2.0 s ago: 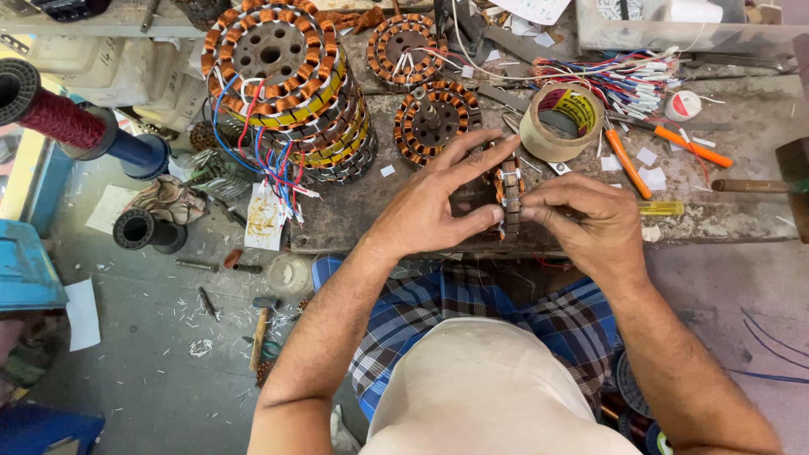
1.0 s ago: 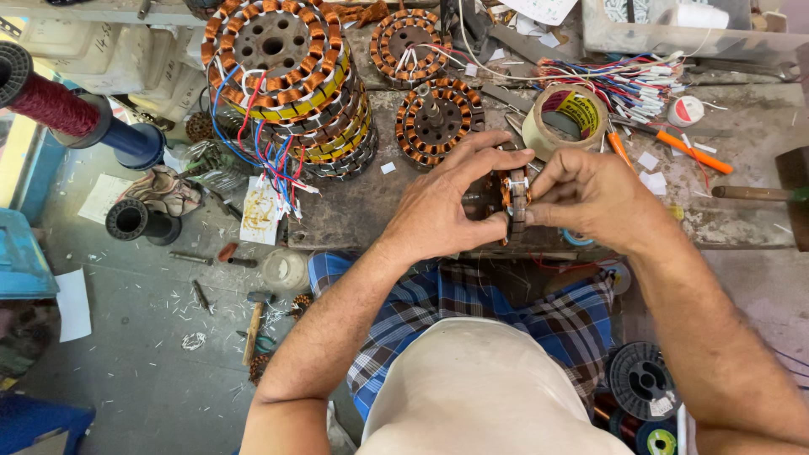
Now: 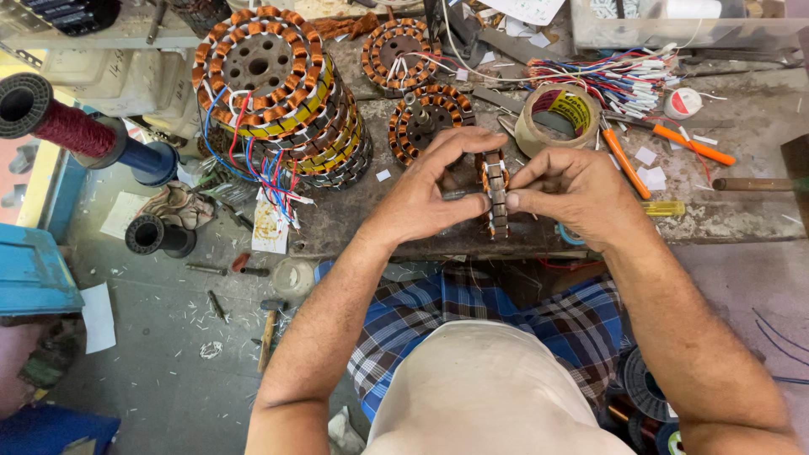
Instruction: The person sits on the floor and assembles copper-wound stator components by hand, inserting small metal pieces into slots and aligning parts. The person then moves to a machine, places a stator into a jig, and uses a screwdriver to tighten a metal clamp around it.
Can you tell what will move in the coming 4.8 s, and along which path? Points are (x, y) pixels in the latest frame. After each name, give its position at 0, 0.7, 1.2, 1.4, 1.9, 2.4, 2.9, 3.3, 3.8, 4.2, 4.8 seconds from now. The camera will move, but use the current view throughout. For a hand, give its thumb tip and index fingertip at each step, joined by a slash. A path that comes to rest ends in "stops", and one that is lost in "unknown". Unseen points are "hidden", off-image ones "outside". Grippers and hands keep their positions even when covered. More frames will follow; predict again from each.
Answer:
copper-wound stator with shaft: (494, 193) (513, 196) (518, 199) (518, 198) (502, 199) (504, 196) (509, 191) (507, 198) (506, 199) (508, 199) (492, 198)
green-handled screwdriver: hidden hidden hidden hidden (590, 211) (524, 218) (519, 210) hidden hidden hidden hidden
left hand: (485, 206)/(502, 141) (493, 210)/(514, 136) (496, 213)/(525, 137) (496, 212)/(525, 138) (489, 224)/(512, 153) (486, 220)/(511, 151) (490, 215)/(519, 150) (491, 215)/(516, 153) (490, 225)/(520, 151) (494, 222)/(523, 150) (496, 220)/(500, 153)
right hand: (516, 201)/(518, 186) (540, 199)/(542, 182) (545, 217)/(552, 199) (546, 218)/(551, 198) (643, 188)/(647, 194) (537, 234)/(533, 212) (534, 218)/(532, 205) (530, 220)/(535, 207) (536, 219)/(540, 204) (535, 213)/(542, 202) (526, 200)/(531, 179)

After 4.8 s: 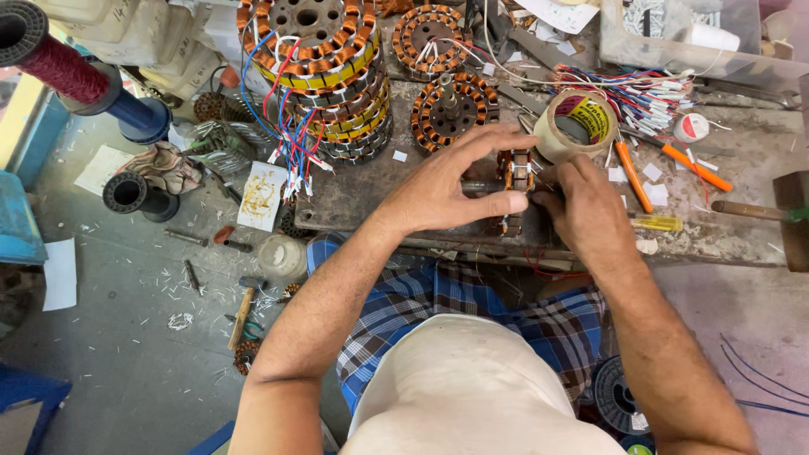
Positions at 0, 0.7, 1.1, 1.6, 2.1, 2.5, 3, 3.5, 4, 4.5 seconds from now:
copper-wound stator with shaft: (514, 187) (498, 175) (491, 181) (388, 209) (406, 214) (425, 189) (439, 187) (479, 177) (481, 178) (474, 179)
green-handled screwdriver: hidden (523, 168) (535, 180) stops
roll of masking tape: (575, 128) (575, 128) (575, 128) (575, 128) (631, 137) (647, 130) (729, 99) (719, 109) (712, 119) (712, 119)
flat metal file: (523, 100) (523, 100) (523, 100) (523, 100) (523, 100) (523, 100) (523, 100) (523, 100) (523, 84) (539, 117)
left hand: (516, 208)/(528, 144) (481, 231)/(475, 122) (478, 240)/(482, 139) (385, 281)/(333, 173) (400, 280)/(365, 182) (422, 251)/(391, 152) (436, 239)/(399, 141) (475, 231)/(462, 141) (474, 233)/(459, 143) (468, 234)/(439, 165)
right hand: (538, 198)/(546, 179) (551, 202)/(554, 177) (649, 223)/(656, 214) (595, 179)/(602, 156) (615, 174)/(632, 153) (632, 167)/(658, 147) (732, 117)/(760, 100) (706, 129)/(735, 105) (528, 121)/(538, 103) (577, 122)/(583, 125)

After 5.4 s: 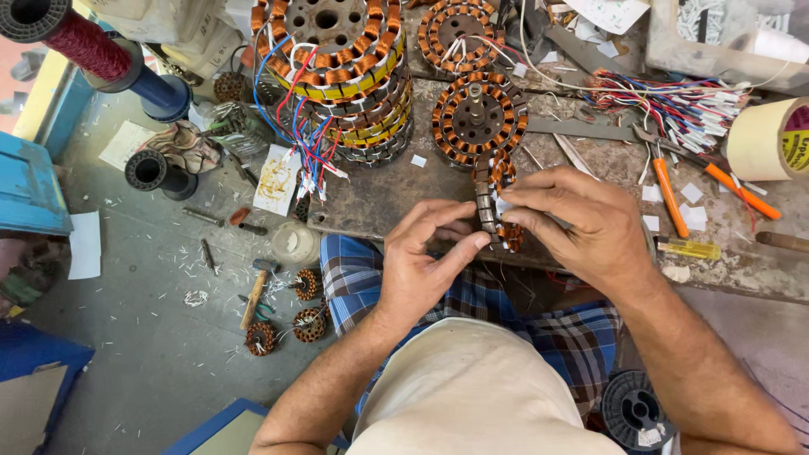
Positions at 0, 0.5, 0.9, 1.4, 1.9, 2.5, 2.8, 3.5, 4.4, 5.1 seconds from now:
small white insulation piece: (503, 205) (489, 205) (487, 202) (486, 203) (491, 207) (491, 210) (490, 209) stops
left hand: (484, 239)/(474, 206) (482, 240)/(477, 213) (482, 239)/(477, 213) (481, 244)/(474, 219) (482, 241)/(476, 215) (483, 242)/(475, 211) (483, 241)/(476, 211) (485, 242)/(475, 207) (484, 242)/(474, 214) (467, 235)/(469, 212)
right hand: (510, 216)/(508, 194) (509, 218)/(494, 203) (505, 217)/(500, 201) (497, 223)/(493, 203) (500, 232)/(491, 188) (503, 214)/(501, 202) (503, 213)/(501, 203) (505, 217)/(500, 205) (504, 217)/(502, 201) (509, 221)/(497, 206)

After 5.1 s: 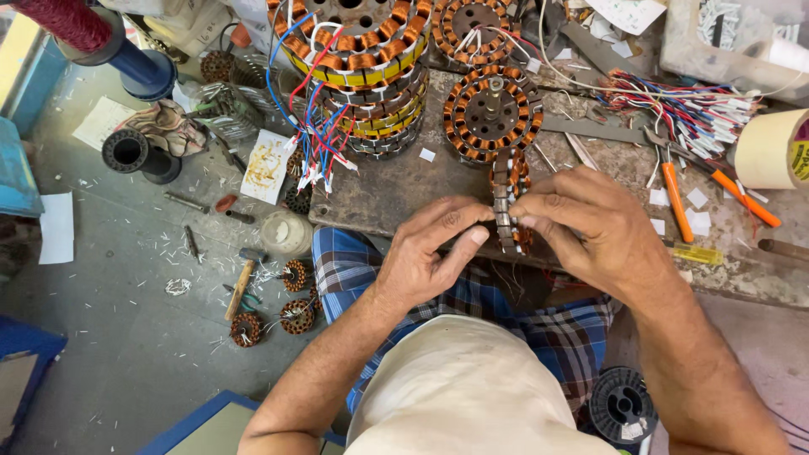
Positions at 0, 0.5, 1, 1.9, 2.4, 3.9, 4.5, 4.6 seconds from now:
copper-wound stator with shaft: (509, 202) (525, 204) (545, 205) (601, 191) (598, 189) (487, 203) (587, 115) (590, 113)
copper-wound stator with shaft: (492, 114) (492, 114) (492, 114) (492, 114) (492, 114) (722, 236) (665, 273) (646, 270)
left hand: (484, 236)/(487, 212) (482, 235)/(486, 211) (500, 251)/(478, 172) (522, 275)/(501, 145) (523, 269)/(504, 155) (491, 286)/(459, 170) (559, 184)/(550, 65) (556, 185)/(554, 62)
right hand: (527, 223)/(517, 208) (521, 276)/(519, 256) (571, 230)/(569, 224) (589, 276)/(616, 250) (594, 271)/(617, 260) (733, 237)/(745, 229) (682, 280)/(714, 256) (657, 283)/(685, 256)

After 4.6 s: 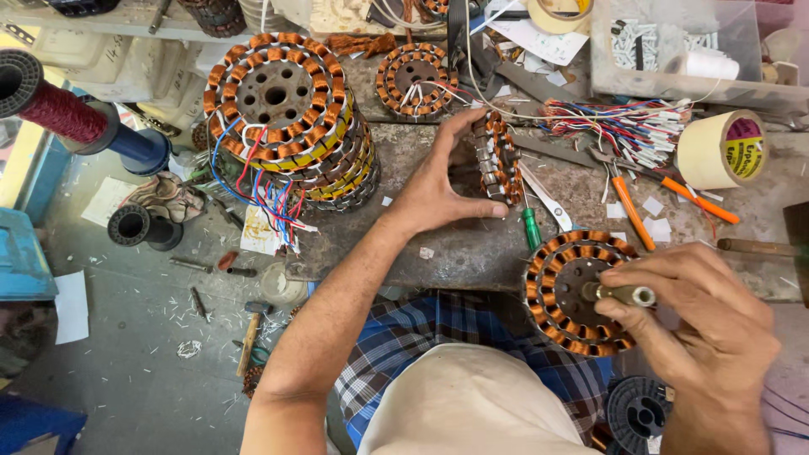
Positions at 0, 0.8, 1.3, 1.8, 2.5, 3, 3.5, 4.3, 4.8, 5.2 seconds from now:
copper-wound stator with shaft: (501, 159) (455, 194) (455, 194) (455, 194) (455, 194) (455, 194) (455, 194) (449, 176) (481, 153) (509, 141)
copper-wound stator with shaft: (585, 292) (448, 258) (443, 261) (447, 261) (469, 271) (467, 270) (421, 272) (435, 283) (421, 268) (426, 246)
left hand: (504, 216)/(479, 108) (412, 200)/(407, 151) (431, 267)/(417, 229) (385, 279)/(374, 269) (443, 280)/(440, 264) (431, 271)/(424, 247) (459, 330)/(412, 250) (457, 340)/(431, 287) (445, 322)/(401, 263) (446, 303)/(402, 224)
right hand: (599, 302)/(617, 275) (463, 275)/(465, 249) (467, 283)/(468, 253) (519, 234)/(512, 215) (517, 263)/(517, 244) (498, 284)/(504, 262) (472, 264)/(473, 245) (484, 175)/(467, 112) (428, 186)/(420, 187) (452, 167)/(449, 162)

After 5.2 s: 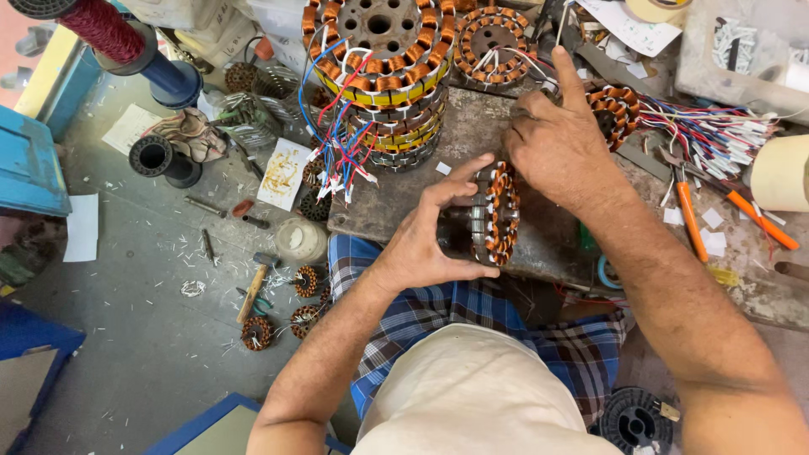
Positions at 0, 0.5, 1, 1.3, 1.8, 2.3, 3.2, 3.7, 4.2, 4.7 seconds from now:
copper-wound stator with shaft: (612, 116) (638, 85) (618, 110) stops
small white insulation piece: (493, 156) (493, 156) (519, 154) (535, 153) (498, 265) (504, 231) (481, 215) stops
left hand: (496, 276)/(473, 187) (488, 277)/(470, 191) (479, 265)/(462, 207) (466, 244)/(460, 227) (487, 261)/(491, 252) (477, 245)/(472, 229) (478, 245)/(473, 213) stops
right hand: (519, 141)/(516, 136) (547, 121)/(541, 111) (520, 146)/(517, 133) (543, 167)/(533, 144) (510, 276)/(506, 249) (510, 240)/(511, 218) (495, 222)/(492, 206) (506, 221)/(506, 195) (503, 222)/(500, 204) (500, 221)/(496, 203)

